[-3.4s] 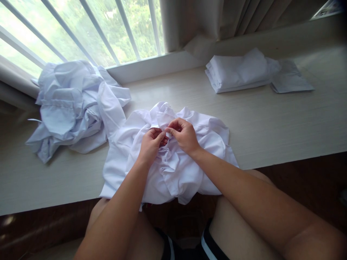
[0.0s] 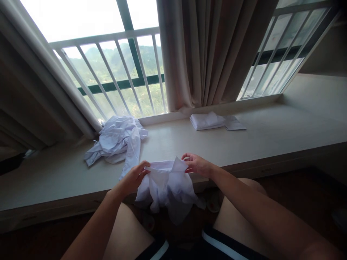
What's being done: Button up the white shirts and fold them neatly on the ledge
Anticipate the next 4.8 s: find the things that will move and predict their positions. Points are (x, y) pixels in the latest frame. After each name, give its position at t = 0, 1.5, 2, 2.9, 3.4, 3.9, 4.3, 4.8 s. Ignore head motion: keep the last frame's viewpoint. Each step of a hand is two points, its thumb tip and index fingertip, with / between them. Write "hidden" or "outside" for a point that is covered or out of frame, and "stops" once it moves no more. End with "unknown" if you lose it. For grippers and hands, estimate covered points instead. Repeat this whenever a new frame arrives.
white button-up shirt: (169, 188) (164, 200) (165, 193) (177, 179) (177, 173) (175, 160) (174, 154) (174, 161)
right hand: (183, 166)/(182, 162) (171, 196)/(170, 191) (178, 182)/(175, 178) (203, 160)/(210, 160) (202, 150)/(204, 149) (204, 129)/(208, 131) (203, 121)/(204, 124) (192, 133)/(193, 131)

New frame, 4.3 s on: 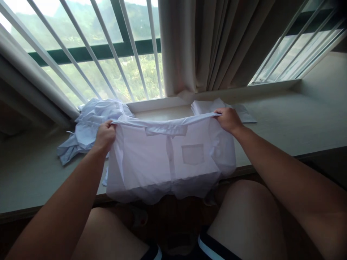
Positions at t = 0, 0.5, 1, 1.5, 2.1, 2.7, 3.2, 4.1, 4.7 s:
white button-up shirt: (171, 157) (170, 159) (170, 155) (172, 158) (171, 162) (177, 159) stops
left hand: (115, 125)/(119, 126) (137, 133)/(135, 133) (164, 147)/(165, 140) (163, 150)/(162, 141) (147, 168)/(145, 157) (135, 162)/(136, 153) (153, 165)/(148, 154) (176, 189)/(177, 193) (189, 197)/(185, 190)
right hand: (212, 114)/(213, 117) (192, 125)/(194, 123) (169, 148)/(171, 146) (170, 160)/(168, 148) (206, 156)/(204, 146) (224, 142)/(220, 134) (204, 160)/(203, 148) (195, 157)/(194, 147) unknown

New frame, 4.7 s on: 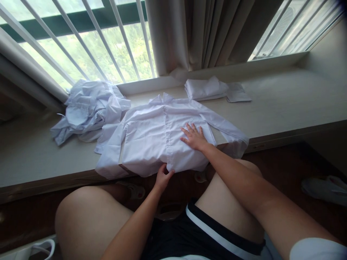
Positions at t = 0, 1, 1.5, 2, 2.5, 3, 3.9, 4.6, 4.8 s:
white button-up shirt: (167, 137) (165, 136) (165, 133) (167, 131) (167, 132) (171, 127) (156, 124) (154, 125) (153, 125)
left hand: (175, 170)/(173, 165) (148, 134)/(148, 135) (148, 136)/(148, 136) (148, 137)/(148, 136) (147, 137)/(148, 136) (148, 135)/(148, 135) (149, 121)/(149, 121) (137, 117)/(140, 120) (140, 118)/(143, 122)

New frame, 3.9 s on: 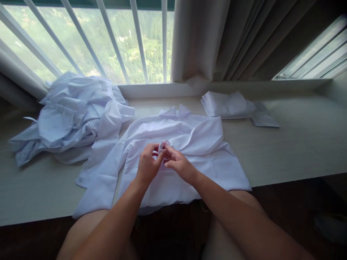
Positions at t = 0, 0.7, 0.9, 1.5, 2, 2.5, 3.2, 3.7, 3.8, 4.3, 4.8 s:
left hand: (166, 150)/(164, 148) (150, 145)/(153, 147) (155, 147)/(157, 151) (163, 153)/(165, 151) (165, 156)/(165, 154) (166, 155)/(165, 155) (167, 155)/(164, 158) (166, 155)/(169, 155) (166, 156)/(170, 156) (167, 157)/(167, 153) (168, 156)/(170, 152)
right hand: (164, 166)/(158, 143) (166, 166)/(161, 156) (164, 166)/(165, 168) (165, 156)/(167, 156) (167, 156)/(163, 153) (166, 157)/(165, 153) (167, 155)/(167, 155) (168, 154)/(169, 155) stops

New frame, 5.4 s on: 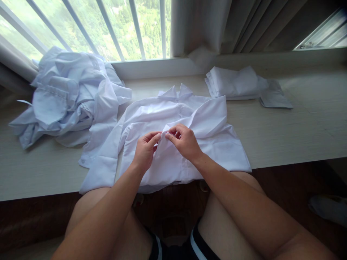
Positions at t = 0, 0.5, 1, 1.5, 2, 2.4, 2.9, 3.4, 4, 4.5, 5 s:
left hand: (163, 135)/(164, 135) (164, 136)/(162, 136) (164, 137)/(162, 135) (165, 138)/(164, 137) (165, 140)/(164, 137) (166, 142)/(165, 138) (168, 145)/(166, 139) (169, 148)/(166, 141) (170, 147)/(167, 141) (168, 145)/(167, 139) (168, 142)/(166, 138)
right hand: (166, 134)/(168, 136) (166, 135)/(168, 136) (165, 135)/(167, 136) (165, 137)/(166, 138) (162, 138)/(166, 137) (164, 139)/(166, 142) (165, 140)/(168, 144) (166, 144)/(168, 145) (165, 142)/(166, 134) (163, 140)/(165, 139) (163, 138)/(167, 137)

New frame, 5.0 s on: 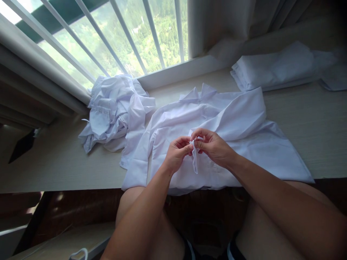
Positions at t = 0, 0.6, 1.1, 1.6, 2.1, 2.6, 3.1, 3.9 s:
white button-up shirt: (204, 146) (199, 145) (192, 148) (190, 148) (193, 145) (203, 143) stops
left hand: (195, 146)/(192, 142) (195, 150)/(187, 146) (194, 152)/(190, 146) (194, 149)/(191, 149) (191, 143)/(194, 148) (192, 142)/(194, 143) (192, 140)/(191, 148) (190, 145)/(187, 144)
right hand: (190, 142)/(193, 140) (190, 148)/(194, 144) (188, 149)/(195, 146) (187, 150)/(195, 146) (189, 144)/(195, 141) (192, 140)/(196, 141) (193, 141)/(196, 141) (188, 147)/(191, 143)

